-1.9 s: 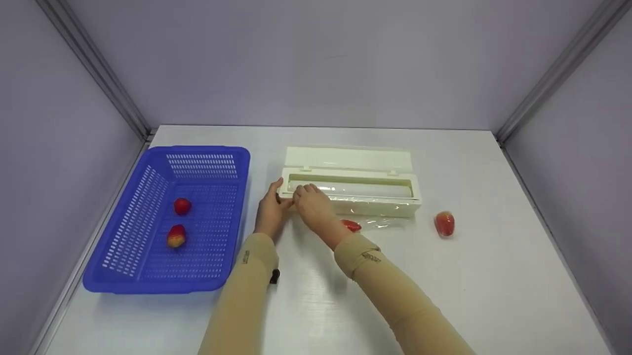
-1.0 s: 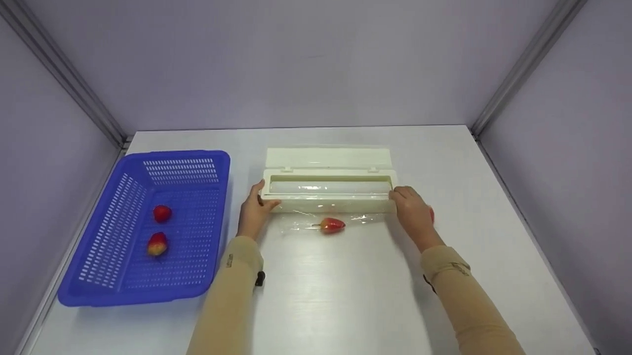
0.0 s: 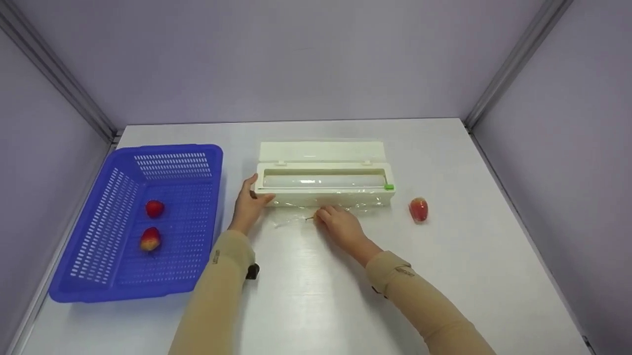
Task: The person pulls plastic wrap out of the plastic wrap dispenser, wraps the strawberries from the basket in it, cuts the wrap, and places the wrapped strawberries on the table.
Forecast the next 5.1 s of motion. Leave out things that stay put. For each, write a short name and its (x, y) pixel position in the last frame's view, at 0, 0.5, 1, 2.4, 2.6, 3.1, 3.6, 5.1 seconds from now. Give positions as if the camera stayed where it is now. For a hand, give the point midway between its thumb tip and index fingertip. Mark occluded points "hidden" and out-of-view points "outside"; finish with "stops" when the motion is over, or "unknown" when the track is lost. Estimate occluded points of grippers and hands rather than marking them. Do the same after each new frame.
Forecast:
red and yellow strawberry: (321, 219) (321, 227) (321, 228) (323, 223) (325, 228) (322, 233) (319, 226) (329, 241)
clear plastic wrap sheet: (325, 212) (329, 223) (327, 224) (317, 220) (320, 227) (323, 238) (326, 228) (337, 246)
left hand: (267, 182) (293, 195) (315, 224) (305, 216) (306, 216) (318, 231) (312, 228) (320, 240)
right hand: (322, 217) (319, 223) (323, 218) (325, 217) (327, 218) (327, 224) (332, 227) (334, 224)

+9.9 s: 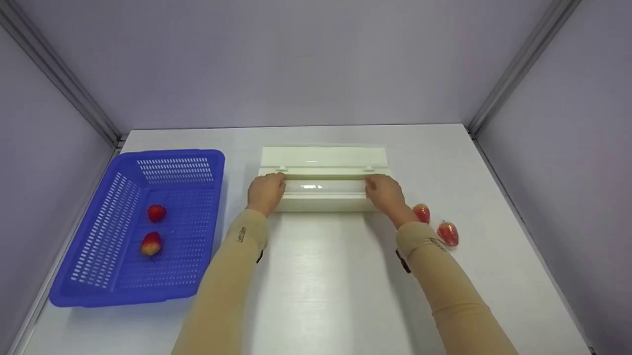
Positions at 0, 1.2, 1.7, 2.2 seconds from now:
clear plastic wrap sheet: (325, 186) (325, 173) (327, 166) hidden
left hand: (287, 179) (275, 162) (272, 151) unknown
right hand: (366, 180) (381, 164) (385, 152) unknown

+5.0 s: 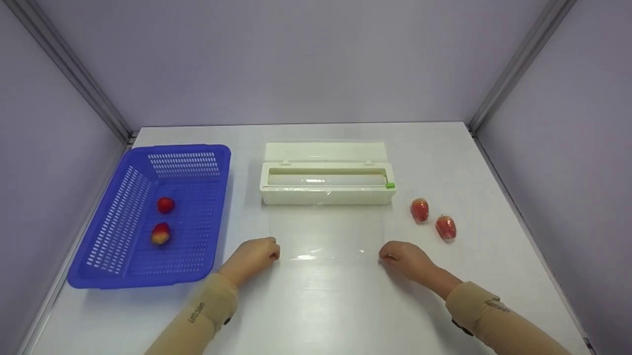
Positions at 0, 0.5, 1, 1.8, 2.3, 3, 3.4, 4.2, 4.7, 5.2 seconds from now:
red and yellow strawberry: (160, 234) (160, 234) (160, 234) (160, 234) (160, 234) (165, 241) (164, 224) (313, 213) (338, 237) (335, 243)
left hand: (276, 256) (277, 263) (273, 268) (271, 256) (161, 213) (165, 239) (167, 224) (313, 214) (337, 236) (339, 238)
right hand: (382, 257) (382, 265) (389, 271) (335, 265) (336, 265) (335, 267) (336, 268) (337, 274) (339, 280) (366, 263)

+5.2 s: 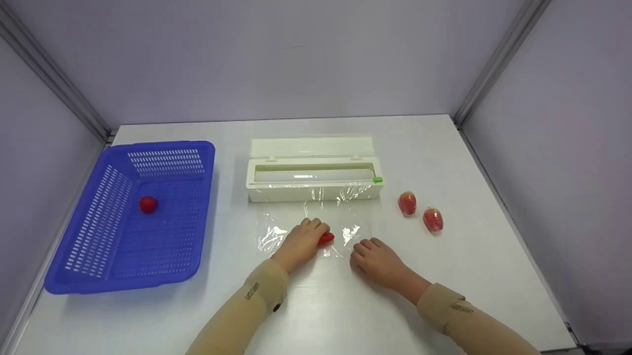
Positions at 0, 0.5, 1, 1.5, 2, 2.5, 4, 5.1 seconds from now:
red and yellow strawberry: (324, 239) (327, 241) (327, 240) (325, 234) (323, 228) (322, 226) (317, 222) (316, 224)
left hand: (328, 233) (332, 239) (330, 238) (330, 229) (325, 221) (322, 218) (287, 231) (257, 213)
right hand: (355, 258) (357, 249) (356, 238) (369, 235) (375, 223) (377, 220) (320, 224) (317, 220)

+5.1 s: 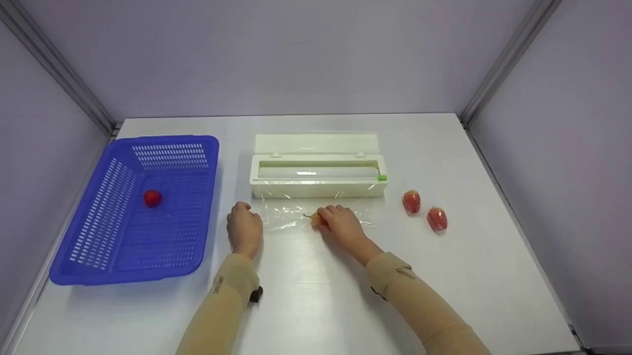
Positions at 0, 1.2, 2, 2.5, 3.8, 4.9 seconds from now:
red and yellow strawberry: (319, 221) (321, 212) (320, 208) (324, 205) stops
clear plastic wrap sheet: (317, 211) (320, 208) (321, 204) (322, 204) (323, 200) (317, 200)
left hand: (260, 209) (320, 210) (322, 205) (323, 201) (324, 200) (373, 180)
right hand: (320, 217) (343, 213) (370, 207) (373, 209) (382, 180) (378, 182)

